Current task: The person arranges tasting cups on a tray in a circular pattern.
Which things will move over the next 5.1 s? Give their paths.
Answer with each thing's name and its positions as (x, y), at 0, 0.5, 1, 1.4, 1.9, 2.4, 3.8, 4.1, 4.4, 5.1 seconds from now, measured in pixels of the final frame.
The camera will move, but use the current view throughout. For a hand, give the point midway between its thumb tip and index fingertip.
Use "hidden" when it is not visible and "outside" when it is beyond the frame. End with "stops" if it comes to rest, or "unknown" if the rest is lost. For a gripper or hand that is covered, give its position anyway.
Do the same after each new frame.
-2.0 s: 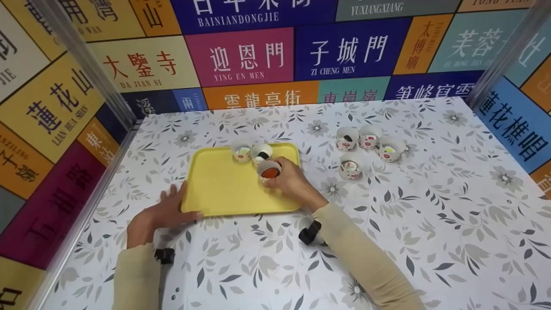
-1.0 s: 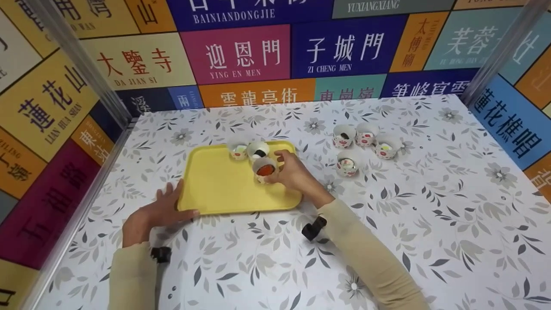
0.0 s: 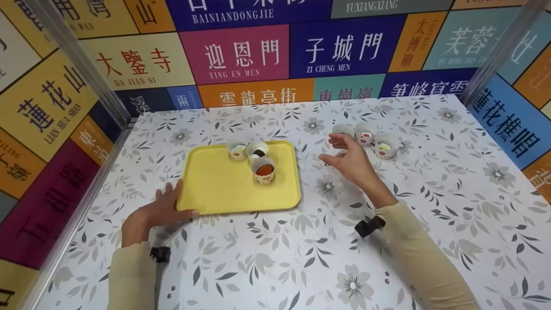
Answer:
paper cup with sushi roll: (347, 164) (347, 164) (347, 164) (348, 162) (348, 162) (347, 159) (300, 168) (290, 172) (278, 178) (259, 185)
right hand: (330, 142) (348, 140) (346, 151) (348, 154) (349, 158) (349, 154) (304, 164) (294, 169) (284, 177) (266, 182)

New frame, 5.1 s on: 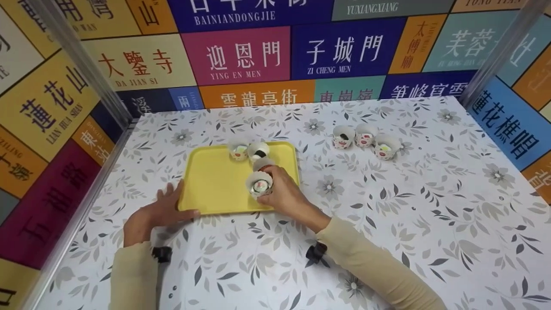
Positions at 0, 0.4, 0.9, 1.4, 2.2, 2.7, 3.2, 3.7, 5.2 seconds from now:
right hand: (267, 182) (265, 185) (271, 185) (268, 180) (296, 160) (329, 144) (364, 135) (389, 131) (394, 140)

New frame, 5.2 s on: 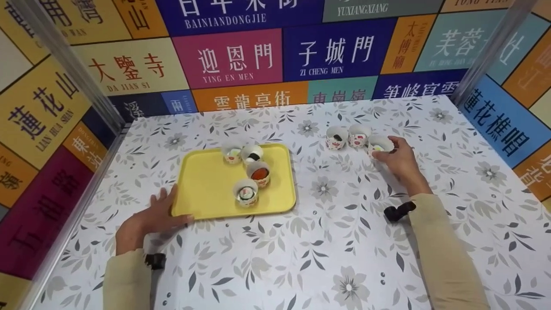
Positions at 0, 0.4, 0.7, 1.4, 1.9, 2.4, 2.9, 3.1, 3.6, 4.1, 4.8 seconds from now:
paper cup with yellow-and-white food: (381, 148) (383, 143) (382, 141) (369, 138) (348, 140) (322, 138) (286, 148) (273, 155) (247, 171) (229, 173) (218, 180)
right hand: (387, 140) (388, 135) (387, 131) (372, 129) (351, 132) (325, 131) (288, 141) (275, 149) (249, 165) (231, 167) (222, 174)

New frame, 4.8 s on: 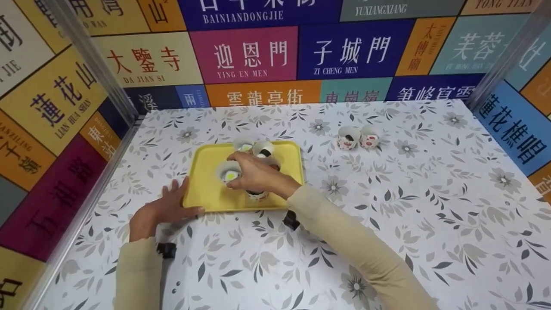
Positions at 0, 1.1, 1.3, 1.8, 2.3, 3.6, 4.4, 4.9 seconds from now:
right hand: (234, 168) (237, 175) (237, 174) (246, 163) (276, 143) (360, 123) (380, 124) (376, 127)

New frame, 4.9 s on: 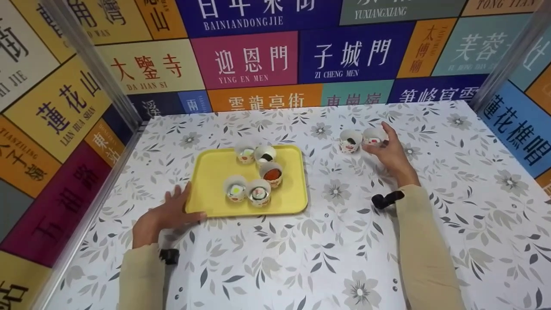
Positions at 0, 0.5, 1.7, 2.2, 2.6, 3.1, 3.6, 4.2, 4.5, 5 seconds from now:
paper cup with red-and-white food: (373, 139) (373, 142) (364, 131) (346, 135) (328, 134) (297, 143) (267, 150) (239, 154) (229, 156) (224, 161)
right hand: (378, 130) (379, 134) (367, 123) (349, 127) (329, 126) (298, 134) (267, 142) (243, 148) (234, 151) (229, 154)

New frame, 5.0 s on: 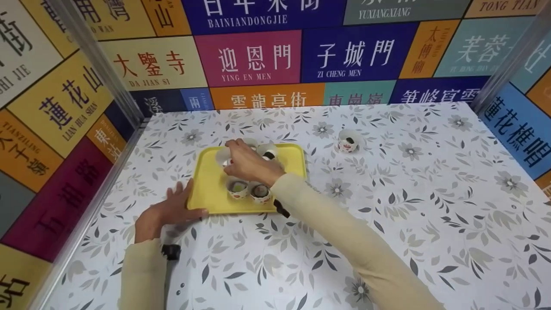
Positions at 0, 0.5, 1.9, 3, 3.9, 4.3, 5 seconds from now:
paper cup with red-and-white food: (226, 158) (223, 156) (224, 174) stops
right hand: (232, 152) (229, 150) (238, 142) (299, 128) (345, 124) (351, 124) (352, 126)

